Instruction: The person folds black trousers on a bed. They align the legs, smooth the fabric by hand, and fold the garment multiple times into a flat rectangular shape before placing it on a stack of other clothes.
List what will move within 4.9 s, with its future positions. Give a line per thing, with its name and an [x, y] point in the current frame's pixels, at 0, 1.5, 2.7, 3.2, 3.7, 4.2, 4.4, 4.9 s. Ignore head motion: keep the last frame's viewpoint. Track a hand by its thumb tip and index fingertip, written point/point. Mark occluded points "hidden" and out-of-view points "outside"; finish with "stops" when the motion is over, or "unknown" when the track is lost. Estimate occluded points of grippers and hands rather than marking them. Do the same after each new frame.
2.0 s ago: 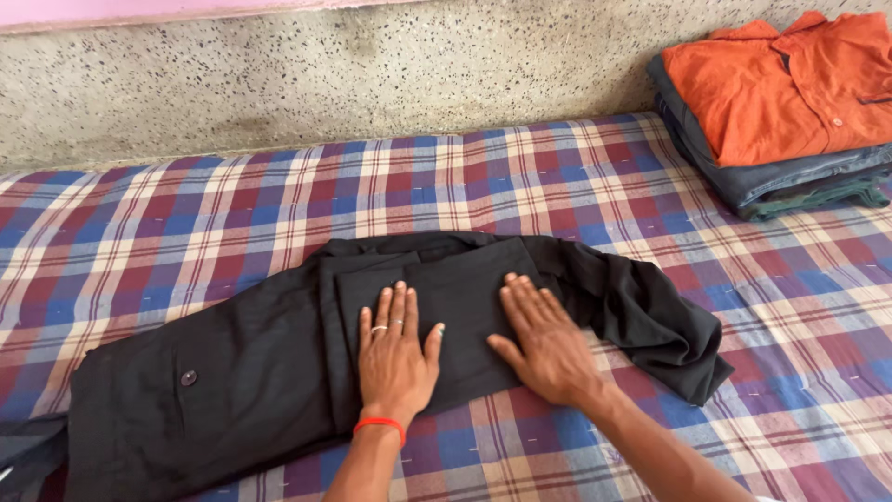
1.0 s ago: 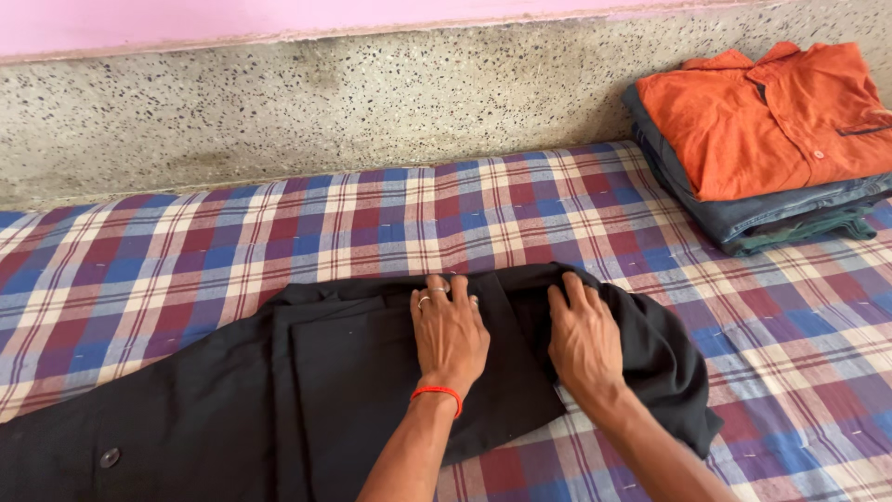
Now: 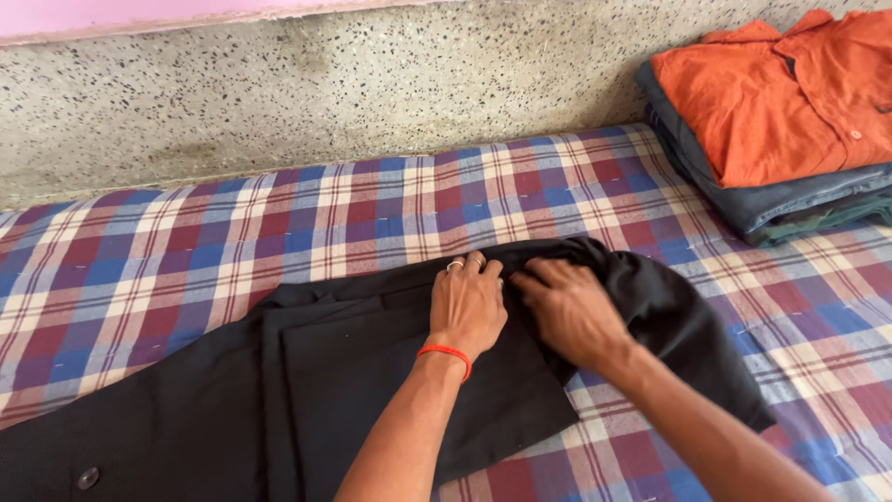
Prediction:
black trousers: [348, 383] [355, 384] [382, 372] [380, 355] [351, 379] [366, 391] [365, 387] [382, 385]
left hand: [499, 285]/[495, 271] [503, 334]/[499, 298] [549, 277]/[551, 251] [549, 234]/[535, 241] [507, 268]/[501, 280] [448, 355]/[431, 353] [434, 309]/[428, 311] [457, 246]/[452, 261]
right hand: [532, 300]/[519, 275] [519, 377]/[544, 367] [690, 255]/[688, 243] [674, 264]/[659, 241] [636, 288]/[639, 283] [656, 354]/[624, 333] [630, 189]/[620, 194] [566, 297]/[563, 323]

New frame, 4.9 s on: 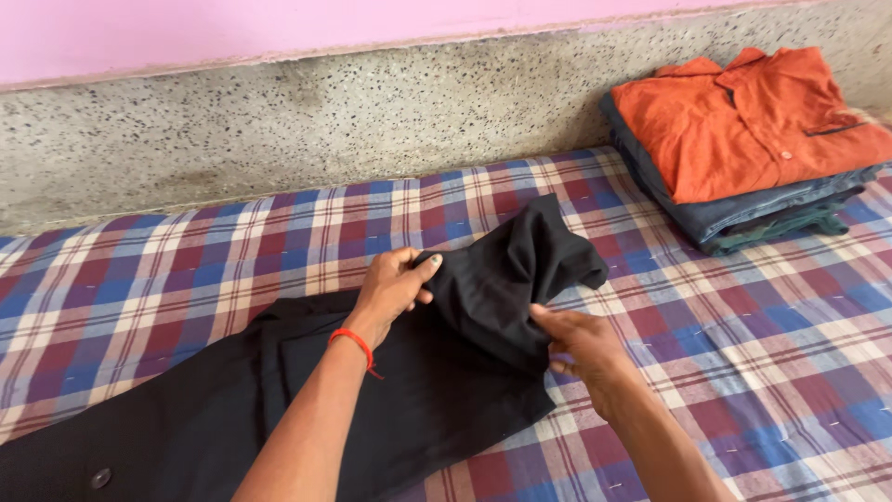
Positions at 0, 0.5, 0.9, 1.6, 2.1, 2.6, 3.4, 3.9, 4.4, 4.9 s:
black trousers: [369, 390] [364, 386] [360, 387] [358, 387] [327, 383] [336, 371] [346, 344] [345, 349] [356, 346] [362, 364]
left hand: [438, 259]/[435, 273] [434, 265]/[413, 277] [422, 281]/[413, 296] [408, 297]/[398, 307] [440, 300]/[431, 282] [520, 257]/[549, 232] [527, 244]/[539, 233] [577, 248]/[552, 233] [567, 230]/[569, 201] [527, 310]/[521, 274]
right hand: [539, 304]/[538, 329] [544, 331]/[543, 355] [543, 327]/[541, 341] [469, 380]/[481, 399] [587, 332]/[592, 326] [566, 326]/[586, 309] [590, 326]/[611, 333] [598, 317]/[618, 327] [631, 327]/[641, 319] [622, 326]/[648, 319]

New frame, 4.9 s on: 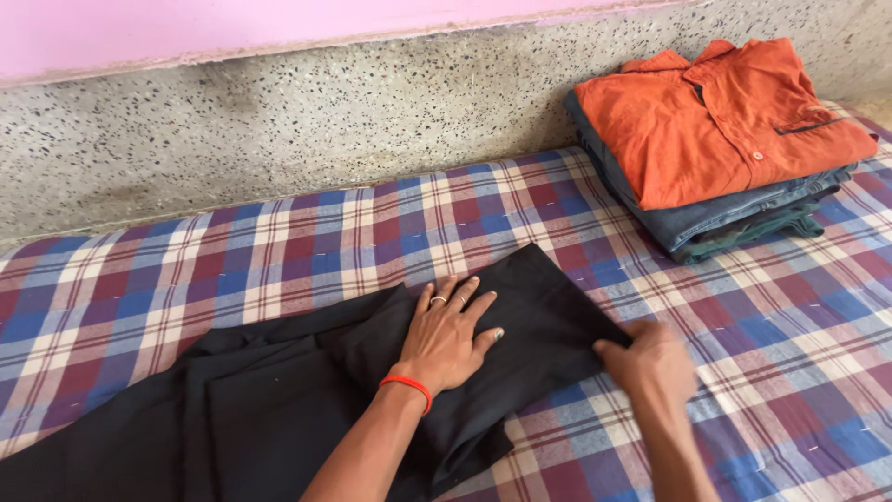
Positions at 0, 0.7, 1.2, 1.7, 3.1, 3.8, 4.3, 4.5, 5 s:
black trousers: [321, 397] [295, 419] [297, 419] [312, 424] stops
left hand: [496, 332]/[489, 291] [470, 465]/[456, 433] [496, 455]/[482, 409] [487, 384]/[439, 330] [477, 374]/[428, 324] [472, 370]/[445, 328] [480, 374]/[459, 327] [483, 378]/[456, 326] [480, 368]/[449, 320]
right hand: [597, 343]/[624, 334] [615, 344]/[640, 330] [640, 332]/[659, 305] [552, 318]/[560, 268] [478, 343]/[490, 294] [485, 379]/[483, 324] [476, 355]/[478, 305] [494, 342]/[499, 291] [500, 358]/[506, 305]

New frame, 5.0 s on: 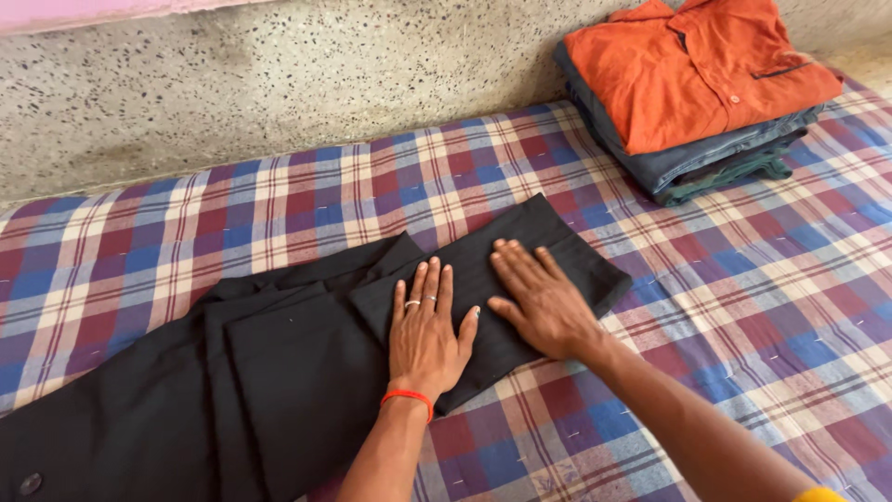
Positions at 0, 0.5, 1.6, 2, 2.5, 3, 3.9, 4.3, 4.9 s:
black trousers: [321, 363] [314, 356] [340, 337] [333, 335] [323, 330] [334, 327] [326, 339] [343, 344] [349, 353]
left hand: [475, 306]/[444, 264] [429, 280]/[410, 261] [438, 287]/[422, 256] [430, 282]/[421, 260] [462, 212]/[463, 206] [416, 236]/[425, 214] [437, 287]/[422, 240] [348, 250]/[341, 244] [322, 291]/[327, 279]
right hand: [493, 296]/[498, 249] [566, 237]/[593, 236] [529, 272]/[523, 253] [509, 259]/[512, 256] [516, 237]/[486, 260] [565, 246]/[577, 244] [465, 242]/[462, 219] [473, 253]/[475, 222] [364, 298]/[364, 270]

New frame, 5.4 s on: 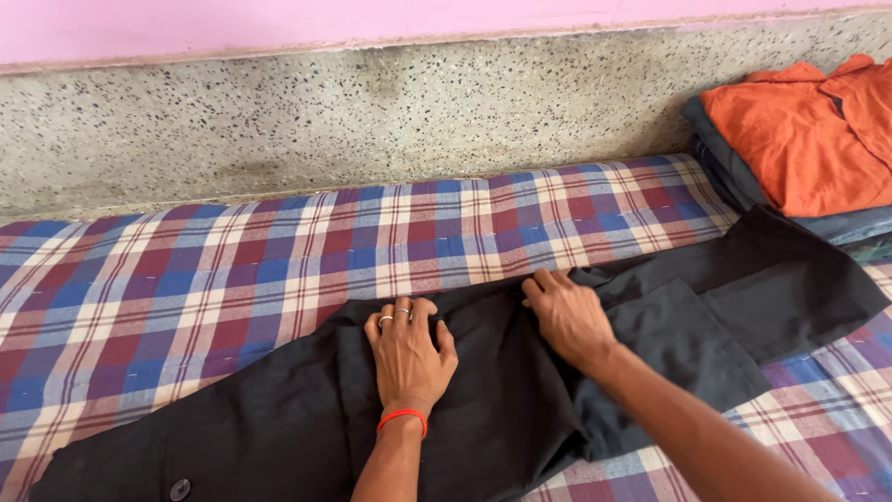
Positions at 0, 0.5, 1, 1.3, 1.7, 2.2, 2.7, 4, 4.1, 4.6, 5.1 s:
black trousers: [457, 383] [435, 386] [436, 384] [431, 386] [432, 382] [433, 385] [436, 383] [430, 386] [421, 379] [436, 381] [436, 381]
left hand: [440, 322]/[431, 316] [448, 319]/[429, 304] [436, 321]/[409, 291] [430, 319]/[416, 301] [433, 307]/[415, 292] [436, 309]/[421, 289] [437, 303]/[424, 293] [382, 330]/[379, 316] [390, 331]/[390, 313] [444, 354]/[437, 312] [465, 353]/[438, 319]
right hand: [525, 302]/[533, 293] [510, 303]/[529, 288] [620, 242]/[631, 242] [578, 252]/[569, 236] [530, 311]/[540, 303] [527, 486]/[514, 406] [603, 423]/[587, 414] [483, 345]/[506, 302] [415, 374]/[410, 327] [479, 313]/[503, 269] [531, 321]/[541, 280]

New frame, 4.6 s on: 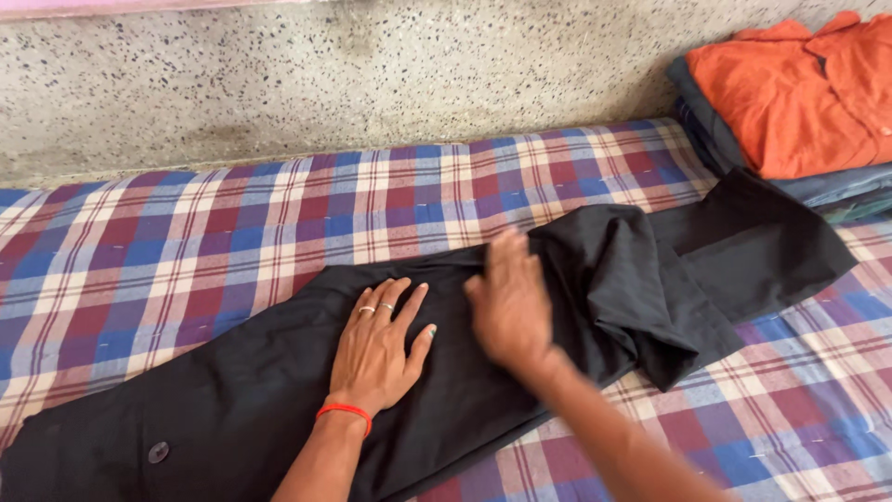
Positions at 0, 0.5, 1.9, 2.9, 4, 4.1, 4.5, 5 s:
black trousers: [425, 356] [425, 356] [425, 356] [438, 339] [395, 359] stops
left hand: [430, 326]/[422, 283] [452, 324]/[424, 291] [506, 330]/[480, 275] [437, 244]/[427, 254] [398, 337]/[390, 323] [414, 342]/[385, 313] [438, 341]/[419, 297] [483, 327]/[445, 288]
right hand: [465, 284]/[490, 239] [519, 292]/[529, 249] [520, 277]/[529, 234] [466, 428]/[462, 410] [432, 376]/[420, 361] [429, 371]/[427, 336] [458, 352]/[460, 307] [568, 311]/[575, 293]

